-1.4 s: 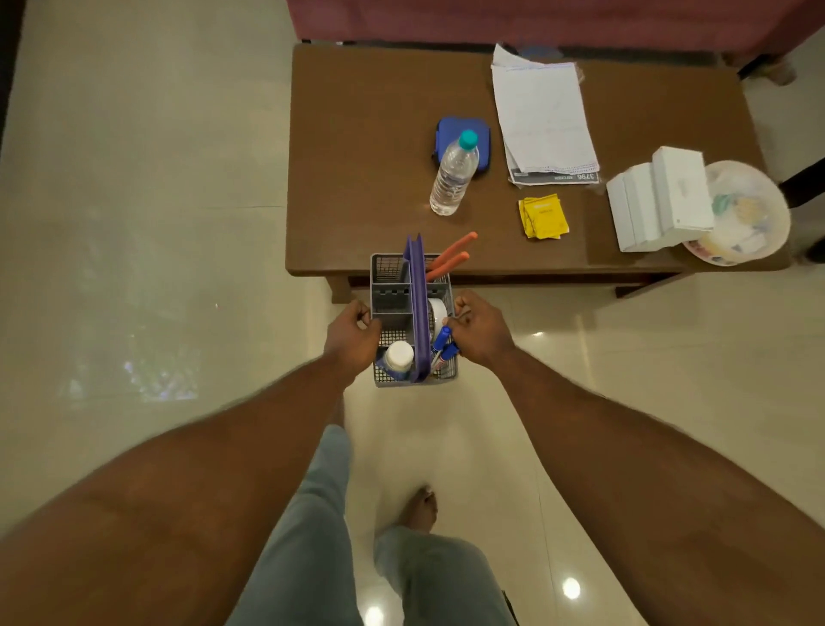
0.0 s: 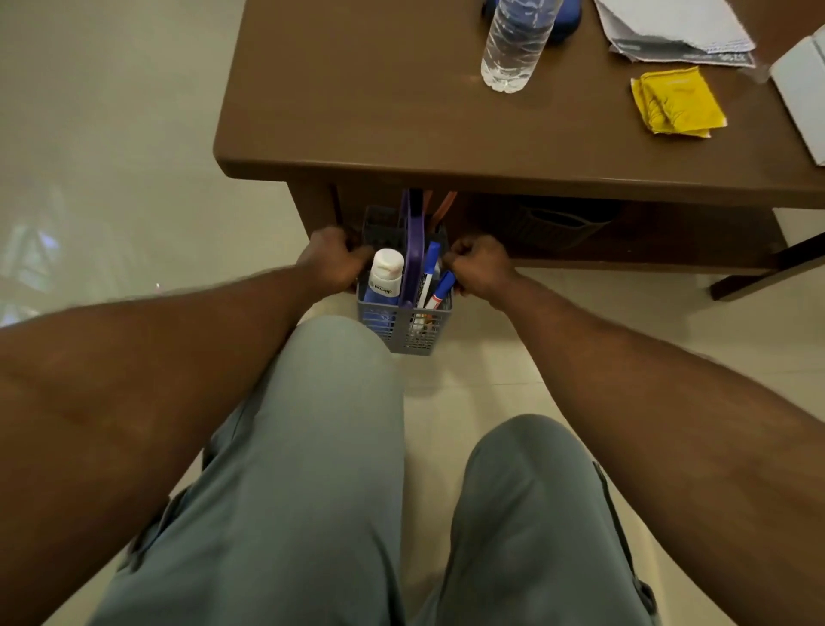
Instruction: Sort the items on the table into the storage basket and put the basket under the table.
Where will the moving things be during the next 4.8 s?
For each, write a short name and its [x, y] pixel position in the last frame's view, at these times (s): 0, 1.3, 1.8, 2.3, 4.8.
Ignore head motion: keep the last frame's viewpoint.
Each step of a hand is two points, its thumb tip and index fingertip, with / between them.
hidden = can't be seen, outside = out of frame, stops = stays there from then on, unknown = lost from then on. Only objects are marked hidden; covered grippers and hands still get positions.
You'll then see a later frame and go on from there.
gray caddy with purple handle and supplies: [406, 284] [404, 308] [412, 318] [417, 325] hidden
left hand: [372, 247]/[365, 258] [364, 257]/[358, 270] [368, 266]/[359, 276] [372, 274]/[365, 285] unknown
right hand: [448, 262]/[450, 266] [440, 267]/[447, 273] [446, 278]/[456, 290] [453, 280]/[459, 291] unknown

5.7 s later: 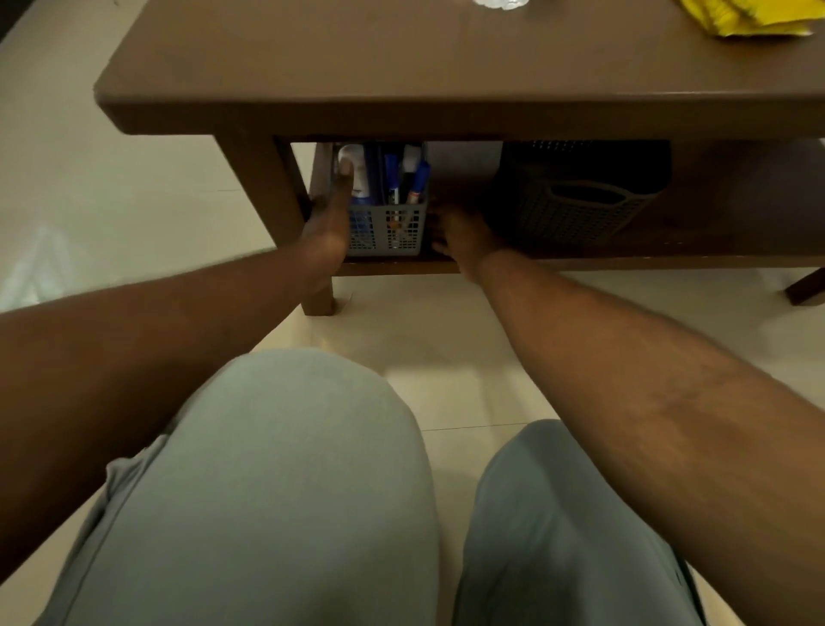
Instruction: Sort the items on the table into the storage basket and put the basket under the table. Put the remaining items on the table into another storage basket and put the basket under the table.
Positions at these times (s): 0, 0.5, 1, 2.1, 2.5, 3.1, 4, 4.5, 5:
dark brown plastic basket: [580, 190] [580, 190] [578, 191] [713, 298] [623, 184] outside outside outside outside
right hand: [430, 200]/[422, 205] [523, 274]/[521, 282] [705, 158]/[622, 188] outside unknown

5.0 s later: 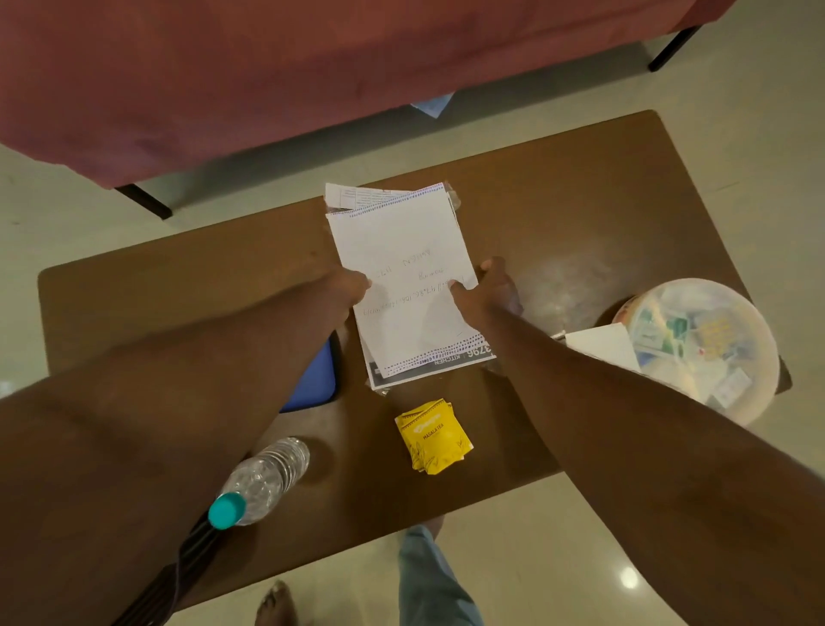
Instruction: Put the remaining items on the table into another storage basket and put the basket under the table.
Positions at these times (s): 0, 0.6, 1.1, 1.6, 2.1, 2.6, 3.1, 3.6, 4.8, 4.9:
stack of white papers: [410, 284] [402, 264] [368, 247] [103, 366] [37, 479] [41, 521] [25, 547] [82, 469] [139, 474] [132, 478]
left hand: [370, 281]/[355, 278] [354, 246]/[343, 249] [312, 273]/[304, 228] [37, 445]/[61, 394] outside outside/[9, 459] outside/[17, 481] [64, 459]/[82, 441] [160, 507]/[121, 459] [151, 510]/[119, 468]
right hand: [453, 281]/[483, 269] [457, 265]/[472, 273] [422, 241]/[424, 258] [201, 390]/[190, 361] [93, 526]/[103, 482] [131, 523]/[81, 536] [149, 586]/[119, 571] [75, 609]/[111, 573] [163, 512]/[172, 470] [153, 502]/[163, 467]

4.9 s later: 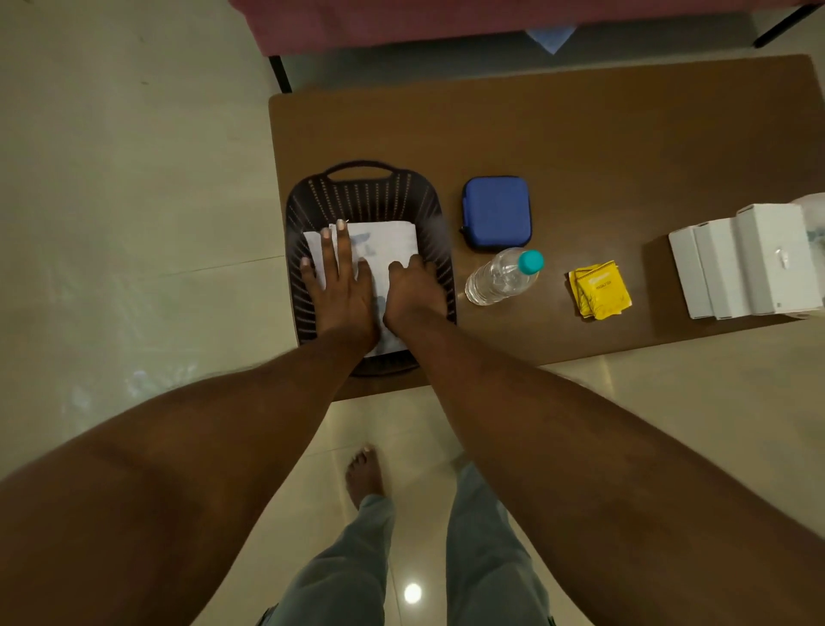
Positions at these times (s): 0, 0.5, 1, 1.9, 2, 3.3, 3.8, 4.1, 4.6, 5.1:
white cardboard box with faint logo: [780, 258] [780, 258] [780, 258] [745, 264] [741, 264] [363, 188] [367, 244] stops
plain white cardboard box: [724, 267] [724, 267] [724, 267] [724, 267] [724, 267] [724, 267] [724, 267] [724, 267] [724, 267] [743, 260]
left hand: [382, 304]/[358, 266] [385, 223]/[385, 220] [600, 126]/[598, 143] [748, 226]/[690, 244] [740, 230]/[684, 248] [234, 168]/[241, 198] [237, 237]/[230, 264] [229, 209]/[235, 242] [408, 69]/[408, 103] [659, 167]/[662, 172]
right hand: [394, 292]/[398, 269] [457, 179]/[461, 186] [705, 208]/[707, 214] [798, 225]/[773, 244] [775, 240]/[772, 242] [353, 223]/[356, 146] [354, 281]/[345, 225] [345, 266]/[344, 234] [571, 137]/[580, 130] [729, 263]/[795, 238]

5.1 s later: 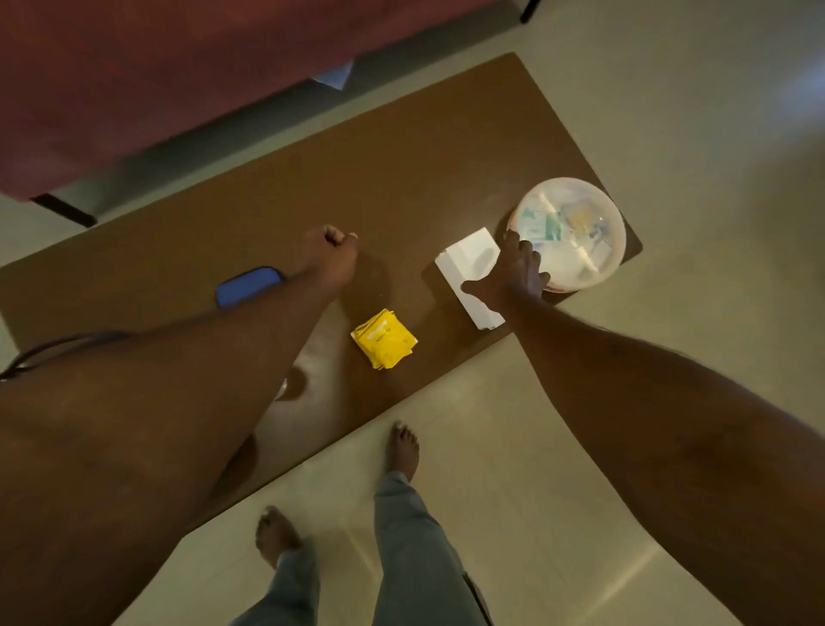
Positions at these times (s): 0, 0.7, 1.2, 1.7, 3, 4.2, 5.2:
plain white cardboard box: [480, 275] [430, 248] outside [98, 491] [151, 462] stops
plain white cardboard box: [458, 287] [458, 287] [458, 287] [458, 287] [464, 279] [306, 201] [115, 396]
left hand: [350, 235]/[341, 246] [292, 242]/[280, 258] outside outside [270, 209]/[269, 233] [157, 231]/[135, 253] outside
right hand: [463, 286]/[511, 243] [397, 278]/[441, 229] [6, 406]/[6, 296] [112, 529]/[92, 455] [421, 267]/[445, 248] [279, 255]/[325, 191] [116, 434]/[66, 381]

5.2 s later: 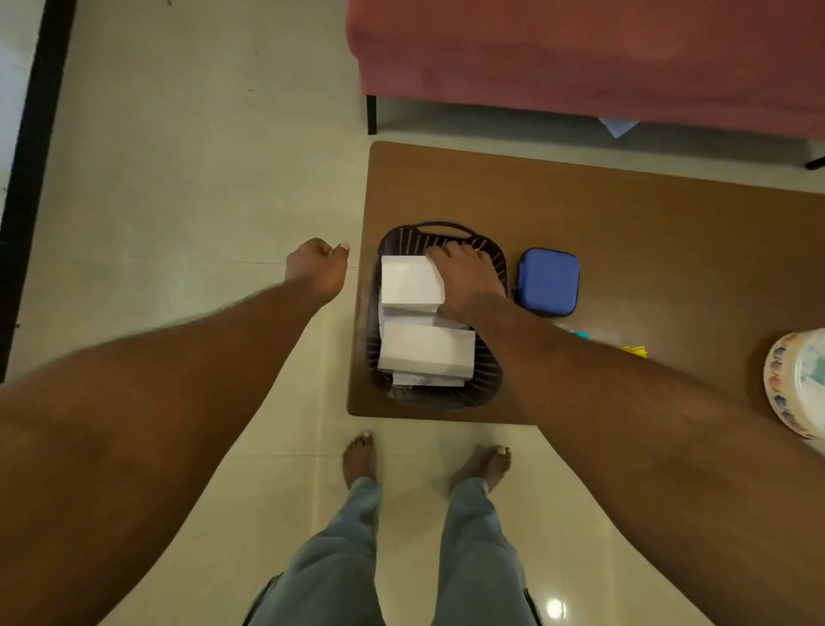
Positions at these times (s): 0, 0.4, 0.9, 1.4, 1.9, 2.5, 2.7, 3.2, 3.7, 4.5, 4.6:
blue zippered case: [548, 281] [548, 281] [547, 282] [540, 277] [511, 225] [417, 348] [411, 348] [419, 360] stops
bunch of yellow sachets: [634, 351] [634, 351] [634, 351] [634, 351] [634, 351] [634, 351] [634, 351] [634, 351] [638, 373] [609, 372] [610, 369]
left hand: [343, 241]/[334, 265] [355, 211]/[347, 237] [447, 179]/[438, 192] [457, 184]/[442, 196] [396, 175]/[381, 197] [339, 239]/[332, 260] [345, 249]/[337, 267] [433, 209]/[424, 227] [593, 231]/[579, 237] [589, 261]/[578, 264] [590, 260]/[579, 262]
right hand: [440, 314]/[432, 254] [430, 275]/[440, 227] [539, 294]/[540, 240] [538, 310]/[539, 241] [489, 270]/[511, 177] [401, 397]/[406, 310] [398, 393]/[402, 319] [547, 275]/[548, 277] [663, 358]/[671, 355] [613, 380]/[624, 372] [619, 376]/[624, 369]

